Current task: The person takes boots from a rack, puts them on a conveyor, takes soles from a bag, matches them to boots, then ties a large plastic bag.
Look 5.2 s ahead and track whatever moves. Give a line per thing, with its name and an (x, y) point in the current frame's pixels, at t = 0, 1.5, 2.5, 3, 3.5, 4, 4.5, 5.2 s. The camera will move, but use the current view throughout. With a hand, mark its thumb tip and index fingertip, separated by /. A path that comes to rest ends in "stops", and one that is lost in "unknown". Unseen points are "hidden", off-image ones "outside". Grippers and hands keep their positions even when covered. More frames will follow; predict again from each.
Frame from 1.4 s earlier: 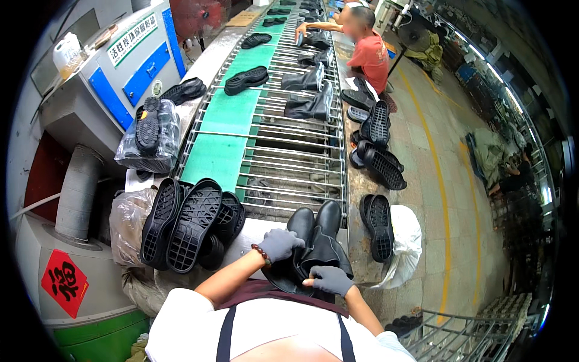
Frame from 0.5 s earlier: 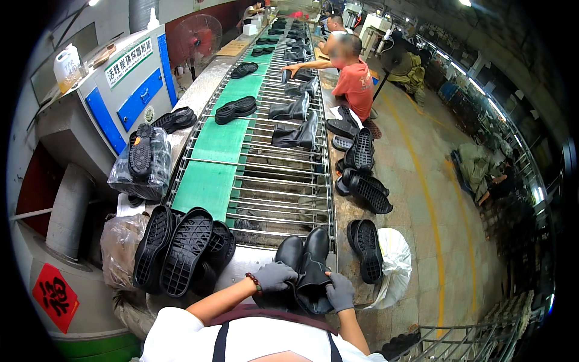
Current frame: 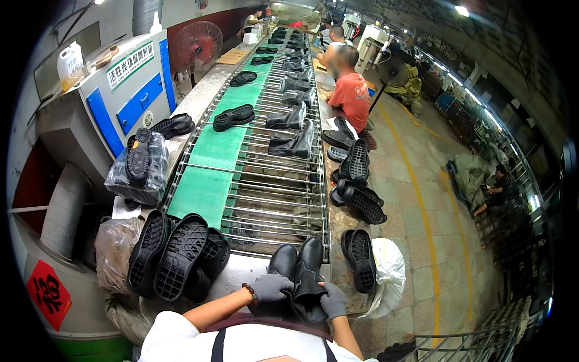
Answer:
black leather boot: (276, 281) (277, 281) (277, 282) (251, 278) (248, 276) stops
left hand: (284, 297)/(291, 291) (284, 297)/(290, 290) (283, 296)/(289, 289) (253, 273)/(260, 275) (263, 295)/(270, 290) (310, 291)/(323, 272) (309, 286)/(314, 280) (306, 287)/(305, 280)
right hand: (326, 295)/(321, 284) (323, 297)/(318, 285) (323, 297)/(319, 286) (323, 291)/(320, 282) (324, 293)/(323, 284) (320, 280)/(323, 279) (318, 288)/(321, 282) (328, 297)/(330, 290)

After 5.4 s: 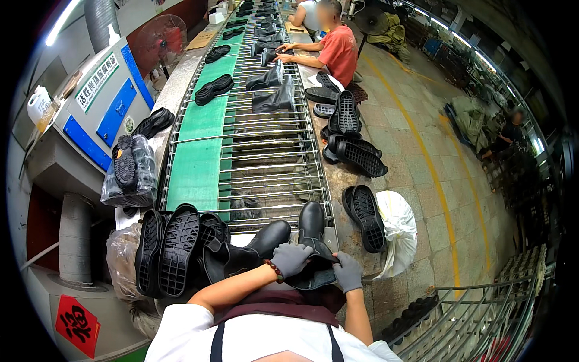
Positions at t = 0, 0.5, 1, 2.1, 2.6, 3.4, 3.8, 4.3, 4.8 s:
black leather boot: (313, 249) (313, 248) (314, 249) (313, 249) (314, 247) (312, 245) (309, 248) (296, 187) (285, 166)
left hand: (307, 261)/(307, 253) (308, 262)/(307, 254) (308, 262)/(308, 254) (306, 262)/(308, 254) (307, 261)/(308, 255) (310, 261)/(309, 255) (307, 259)/(307, 244) (244, 216)/(247, 203) (295, 226)/(298, 212)
right hand: (336, 264)/(336, 256) (335, 265)/(336, 256) (335, 266)/(335, 256) (330, 269)/(334, 258) (330, 268)/(334, 256) (330, 267)/(334, 257) (327, 250)/(328, 247) (355, 170)/(334, 178) (354, 137)/(325, 135)

